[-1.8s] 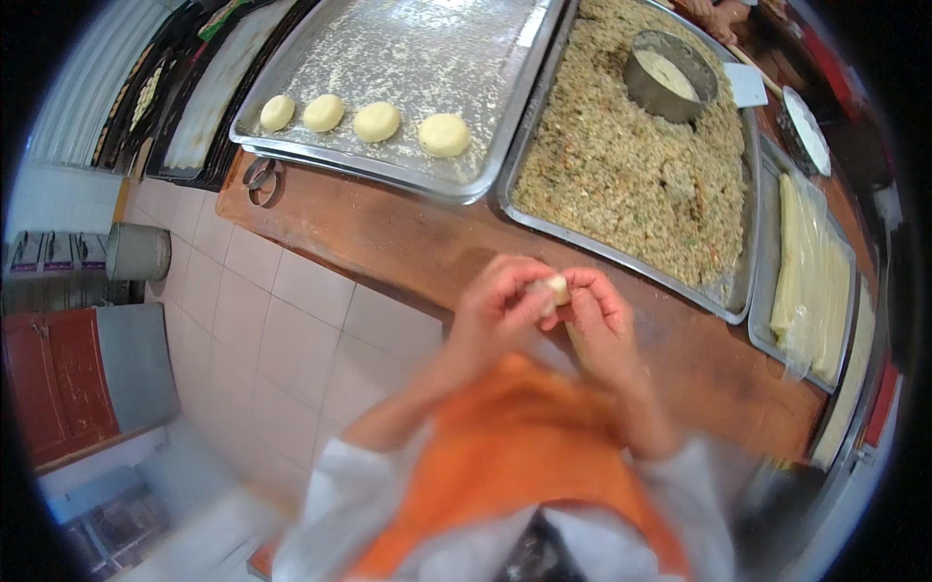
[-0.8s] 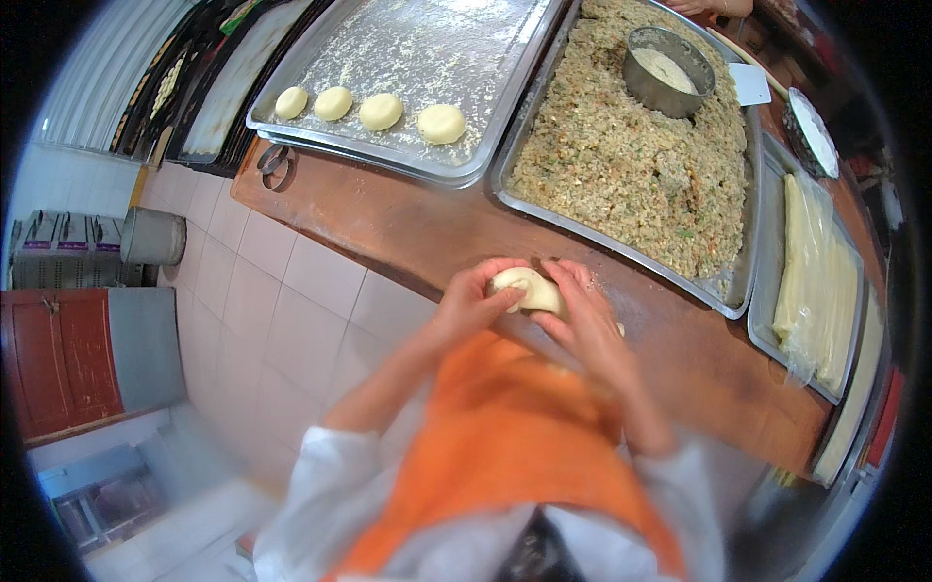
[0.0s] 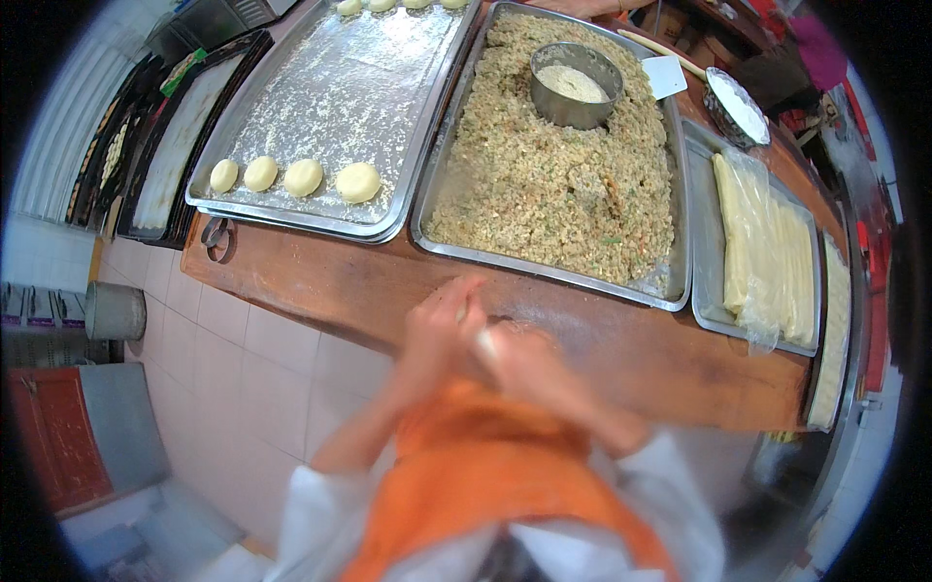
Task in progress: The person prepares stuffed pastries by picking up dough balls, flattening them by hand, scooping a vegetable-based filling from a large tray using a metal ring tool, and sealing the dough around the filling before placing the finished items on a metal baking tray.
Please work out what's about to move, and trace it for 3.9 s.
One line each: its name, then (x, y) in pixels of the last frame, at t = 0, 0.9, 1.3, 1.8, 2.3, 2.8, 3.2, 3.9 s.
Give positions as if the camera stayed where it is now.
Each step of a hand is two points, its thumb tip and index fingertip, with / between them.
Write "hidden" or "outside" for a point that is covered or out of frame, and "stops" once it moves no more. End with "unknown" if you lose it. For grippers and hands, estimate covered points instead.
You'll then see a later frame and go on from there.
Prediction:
pale dough piece shaped into a stuffed bun: (485, 345) hidden hidden hidden hidden (423, 317) (468, 263) (531, 213)
lump of vegetable filling: hidden (594, 171) (586, 186) (580, 176) (584, 187) (614, 201) (590, 208) (548, 208)
left hand: (477, 301)/(480, 280) (454, 318)/(450, 269) (457, 319)/(451, 272) (463, 331)/(449, 276) (445, 306)/(436, 264) (414, 326)/(421, 307) (449, 237)/(487, 230) (505, 182)/(527, 166)
right hand: (486, 360)/(489, 344) (592, 184)/(598, 157) (594, 163)/(580, 166) (566, 160)/(572, 161) (582, 146)/(574, 164) (598, 181)/(591, 186) (596, 167)/(585, 183) (555, 228)/(552, 194)

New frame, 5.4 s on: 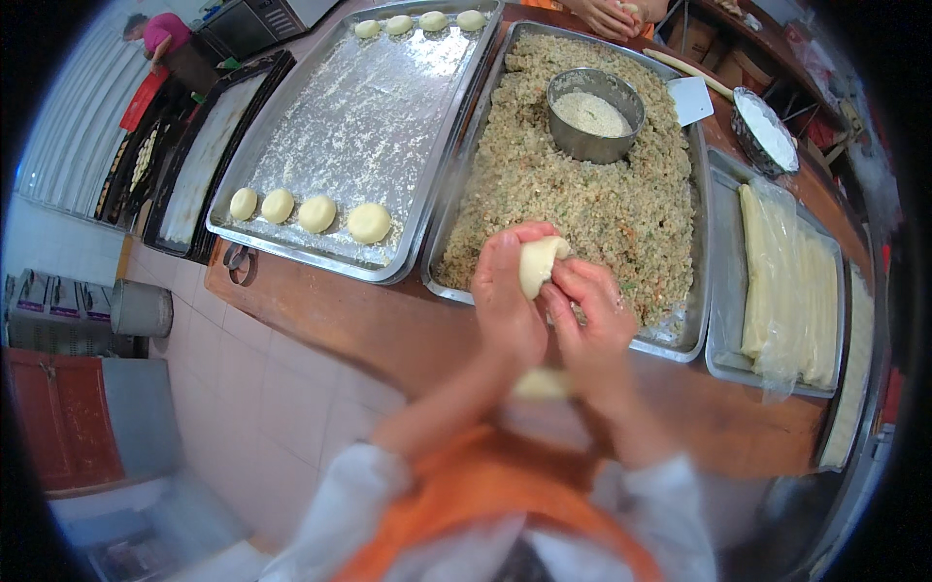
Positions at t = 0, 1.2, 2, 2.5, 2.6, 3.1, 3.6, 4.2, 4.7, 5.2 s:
pale dough piece shaped into a stuffed bun: (540, 265) (552, 283) (558, 372) (558, 356) (547, 359) (526, 362) (514, 372) (523, 374) (522, 387) (514, 389)
left hand: (501, 241)/(535, 235) (521, 247)/(555, 243) (545, 361)/(580, 337) (525, 350)/(538, 318) (530, 362)/(541, 317) (509, 371)/(527, 325) (480, 368)/(531, 339) (473, 357)/(528, 331) (536, 416)/(531, 353) (522, 421)/(521, 341)
right hand: (550, 292)/(555, 269) (536, 287)/(550, 233) (526, 375)/(513, 328) (520, 368)/(534, 334) (523, 358)/(538, 328) (514, 354)/(531, 334) (486, 379)/(512, 327) (513, 361)/(483, 333) (544, 367)/(490, 354) (540, 365)/(487, 367)

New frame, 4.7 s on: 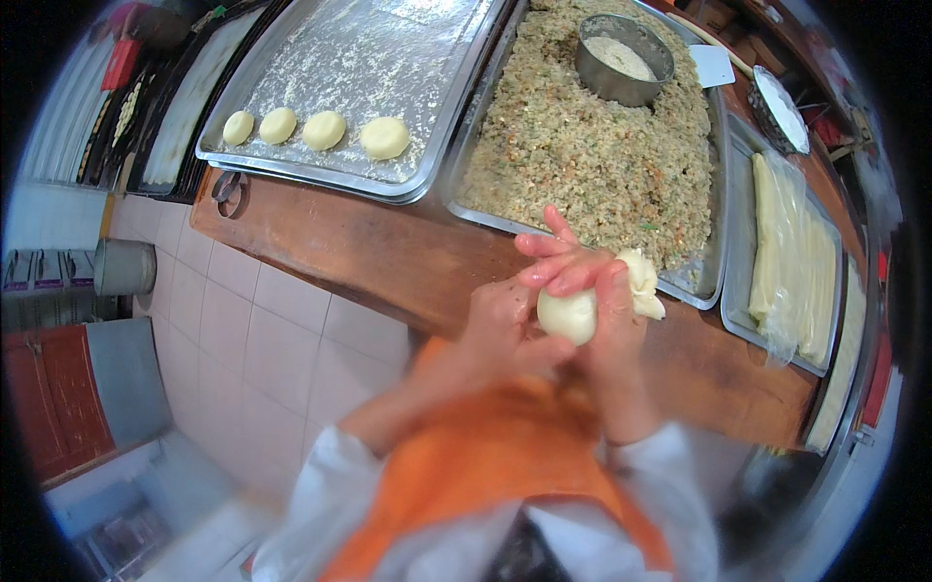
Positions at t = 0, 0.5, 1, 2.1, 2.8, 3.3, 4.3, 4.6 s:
pale dough piece shaped into a stuffed bun: (568, 313) (564, 314) (557, 309) (530, 308) (520, 286) (506, 287) (510, 275) (503, 276)
small scrap of excess dough: hidden hidden hidden hidden (576, 285) (557, 283) (568, 260) (555, 278)
left hand: (578, 348)/(567, 281) (572, 350)/(562, 265) (565, 342)/(550, 273) (512, 300)/(535, 268) (490, 268)/(526, 246) (480, 266)/(515, 251) (469, 257)/(486, 220) (482, 272)/(501, 246)
right hand: (605, 286)/(542, 271) (604, 283)/(536, 286) (607, 252)/(526, 271) (540, 290)/(503, 248) (571, 297)/(558, 276) (544, 301)/(547, 272) (554, 282)/(551, 252) (544, 300)/(541, 263)

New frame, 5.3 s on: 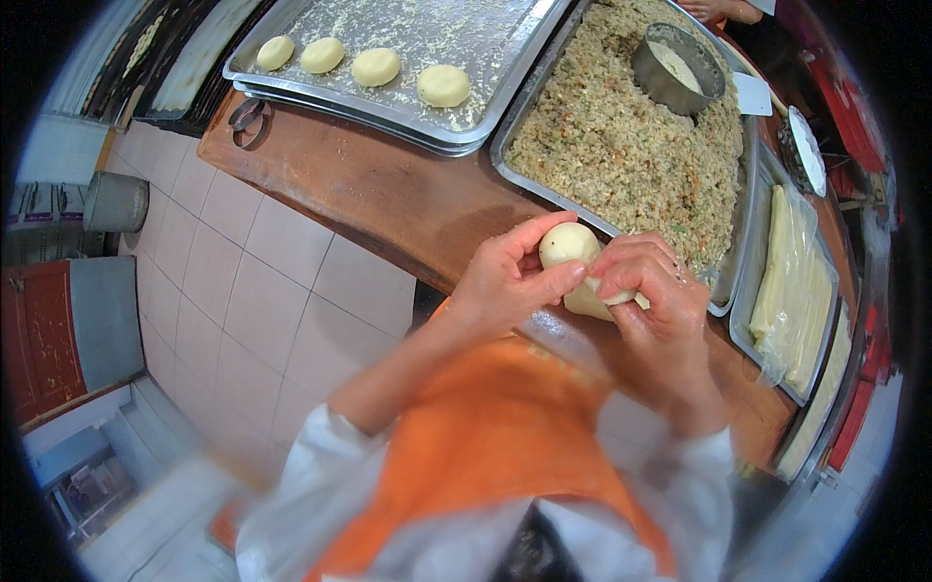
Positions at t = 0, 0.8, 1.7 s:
pale dough piece shaped into a stuffed bun: (568, 249) (418, 211) (439, 242)
small scrap of excess dough: (612, 290) (669, 264) (655, 260)
left hand: (578, 266)/(576, 221) (421, 238)/(420, 190) (441, 254)/(440, 212)
right hand: (604, 287)/(610, 286) (653, 266)/(670, 249) (638, 261)/(649, 248)

